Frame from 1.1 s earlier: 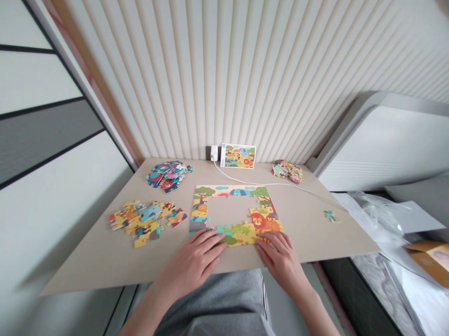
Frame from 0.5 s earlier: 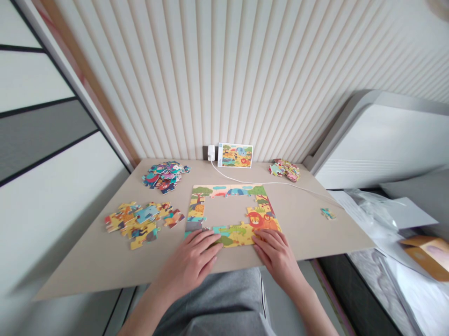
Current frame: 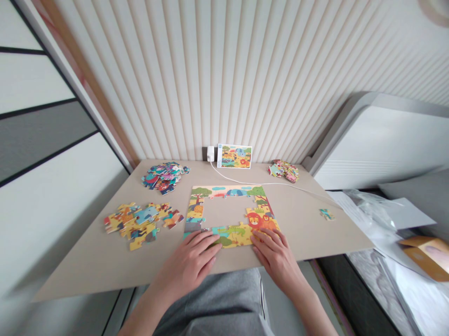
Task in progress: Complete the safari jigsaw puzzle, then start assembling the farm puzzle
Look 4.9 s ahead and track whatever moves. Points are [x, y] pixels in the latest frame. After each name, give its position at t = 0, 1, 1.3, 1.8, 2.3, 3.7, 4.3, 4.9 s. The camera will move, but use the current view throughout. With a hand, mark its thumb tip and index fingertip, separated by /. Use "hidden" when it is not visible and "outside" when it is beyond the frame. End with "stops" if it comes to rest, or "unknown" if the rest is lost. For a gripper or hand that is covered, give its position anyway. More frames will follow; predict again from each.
left hand: [212, 257]/[224, 248] [212, 257]/[225, 248] [212, 257]/[225, 247] [211, 257]/[224, 247] [212, 257]/[224, 248] [199, 245]/[202, 234] [200, 243]/[204, 233] [202, 245]/[209, 232]
right hand: [257, 247]/[251, 238] [254, 253]/[248, 241] [254, 253]/[248, 241] [254, 252]/[248, 242] [256, 251]/[248, 242] [267, 239]/[268, 226] [271, 239]/[274, 226] [283, 210]/[281, 209]

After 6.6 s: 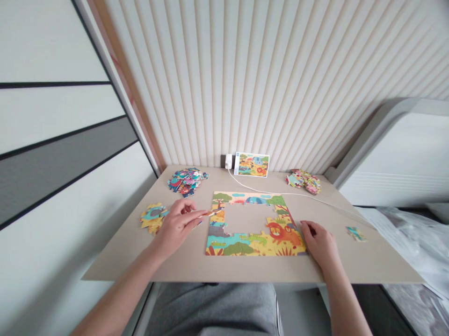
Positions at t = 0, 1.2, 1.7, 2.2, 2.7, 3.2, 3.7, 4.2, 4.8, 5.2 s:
orange and yellow puzzle piece: [210, 213] [231, 214] stops
left hand: [198, 217]/[204, 213] [218, 214]/[226, 211] [218, 214]/[224, 213] [219, 213]/[224, 212] [219, 214]/[227, 210] [220, 215]/[231, 211] [206, 252]/[215, 243] [200, 254]/[212, 244] [173, 219]/[172, 210] [169, 217]/[175, 209]
right hand: [303, 225]/[301, 225] [242, 224]/[240, 225] [241, 218]/[237, 215] [241, 215]/[238, 213] [241, 215]/[236, 214] [242, 217]/[235, 209] [295, 226]/[292, 220] [306, 236]/[305, 230] stops

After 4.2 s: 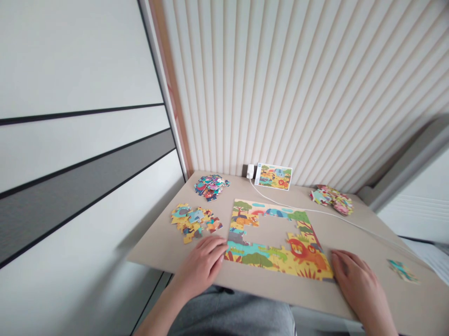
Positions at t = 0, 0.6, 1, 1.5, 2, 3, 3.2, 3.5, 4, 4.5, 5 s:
light blue elephant puzzle piece: [196, 217] [196, 216] [199, 216] [224, 237] [261, 244] [284, 218] [282, 219] [283, 222] [282, 224] [277, 222] [275, 222]
left hand: [220, 257]/[231, 250] [197, 220]/[196, 212] [194, 217]/[200, 211] [218, 227]/[225, 221] [257, 233]/[269, 223] [236, 245]/[244, 238] stops
right hand: [334, 261]/[332, 255] [334, 261]/[333, 256] [334, 260]/[333, 256] [340, 258]/[336, 250] [267, 249]/[262, 242] [289, 219]/[289, 210] [290, 221]/[289, 212] [289, 220]/[291, 221] [288, 225]/[286, 218] [283, 224]/[283, 225] [280, 229]/[281, 222]

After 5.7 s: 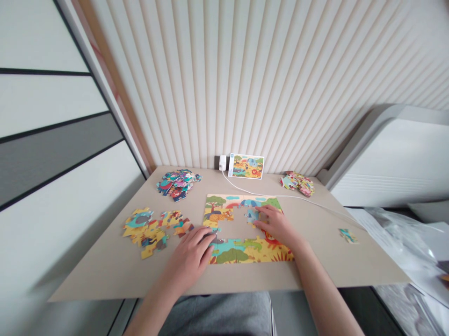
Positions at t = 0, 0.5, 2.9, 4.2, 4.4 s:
light blue elephant puzzle piece: [253, 216] [252, 215] [305, 219] stops
blue and yellow elephant puzzle piece: hidden hidden [144, 222] [187, 222] [217, 244]
left hand: [210, 246]/[218, 237] [210, 246]/[217, 238] [150, 227]/[147, 219] [187, 214]/[187, 195] [219, 236]/[224, 211]
right hand: [256, 222]/[254, 209] [255, 225]/[254, 206] [308, 227]/[310, 217] [312, 224]/[310, 216] [283, 233]/[278, 226]

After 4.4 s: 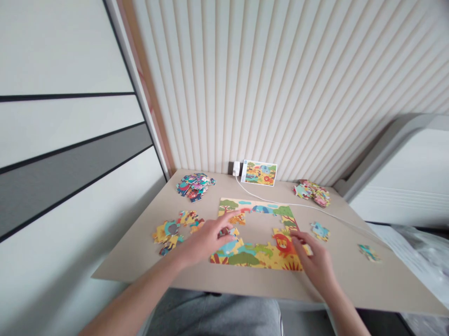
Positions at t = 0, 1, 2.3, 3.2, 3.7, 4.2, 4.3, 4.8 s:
blue and yellow elephant puzzle piece: [230, 245] [263, 226] [262, 220] stops
left hand: [232, 236]/[237, 214] [222, 243]/[229, 235] stops
right hand: [295, 241]/[290, 234] [270, 233]/[272, 221] [269, 227]/[267, 225] [268, 225]/[264, 221] stops

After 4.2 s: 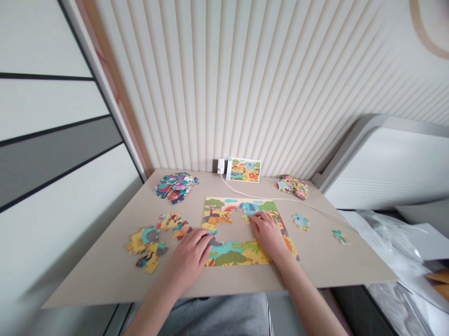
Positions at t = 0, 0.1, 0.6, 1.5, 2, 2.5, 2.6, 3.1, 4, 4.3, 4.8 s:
light blue elephant puzzle piece: [300, 221] [300, 221] [300, 221] [300, 221] [301, 221] [302, 221] [302, 221] [275, 216] [261, 214] stops
right hand: [255, 221]/[249, 219] [256, 221]/[249, 218] [257, 223]/[249, 217] [255, 221]/[251, 218] [285, 217]/[286, 208] [298, 224]/[306, 214] [299, 224]/[307, 215] [278, 223]/[282, 202] [266, 223]/[263, 208] stops

